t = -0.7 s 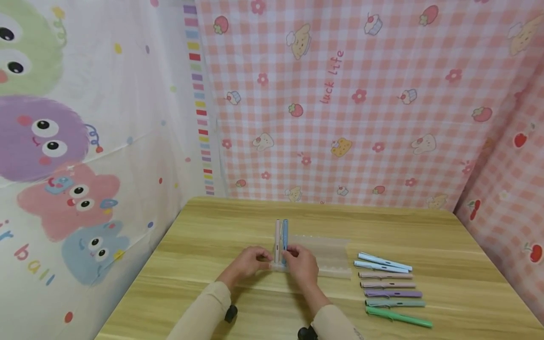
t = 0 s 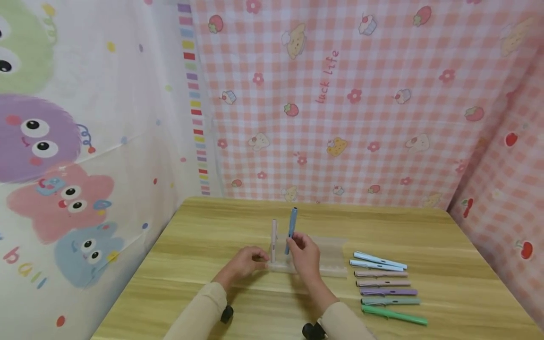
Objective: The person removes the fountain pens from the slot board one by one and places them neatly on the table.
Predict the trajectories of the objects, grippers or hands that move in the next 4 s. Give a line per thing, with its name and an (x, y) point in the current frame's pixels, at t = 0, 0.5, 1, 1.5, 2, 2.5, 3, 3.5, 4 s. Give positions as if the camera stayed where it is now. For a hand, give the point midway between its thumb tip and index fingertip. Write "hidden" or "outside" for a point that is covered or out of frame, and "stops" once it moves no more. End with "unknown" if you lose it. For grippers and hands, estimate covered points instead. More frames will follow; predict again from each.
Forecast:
medium blue fountain pen: (291, 231) (300, 231) (315, 245) (332, 258) (345, 264) (356, 275) (365, 280) (369, 279) (379, 267)
right hand: (287, 234) (302, 238) (319, 247) (337, 256) (350, 263) (360, 272) (369, 277) (372, 276) (381, 265)

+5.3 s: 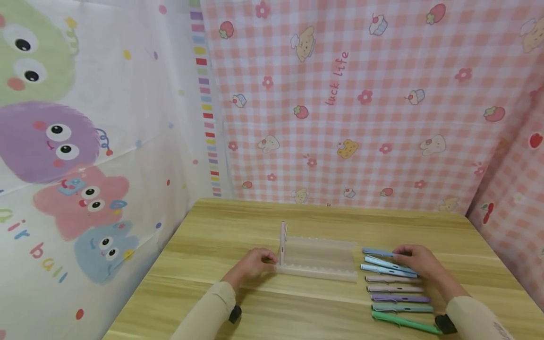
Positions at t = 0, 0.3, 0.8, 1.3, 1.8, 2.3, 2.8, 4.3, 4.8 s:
pale pink fountain pen: (282, 243) (282, 243) (282, 243) (282, 243) (282, 243) (282, 243) (282, 243) (287, 239) (291, 235)
right hand: (386, 252) (388, 251) (380, 237) (344, 230) (313, 233) (296, 242) (285, 244) (283, 245) (287, 242)

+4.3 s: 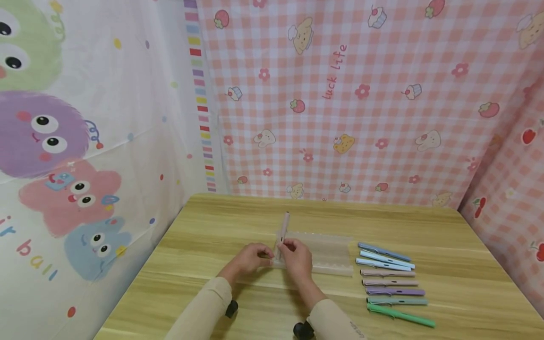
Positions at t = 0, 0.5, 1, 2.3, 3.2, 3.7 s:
pale pink fountain pen: (283, 234) (287, 231) (281, 226) (353, 212) (377, 232) (378, 240)
right hand: (279, 240) (283, 237) (284, 232) (354, 210) (378, 230) (378, 236)

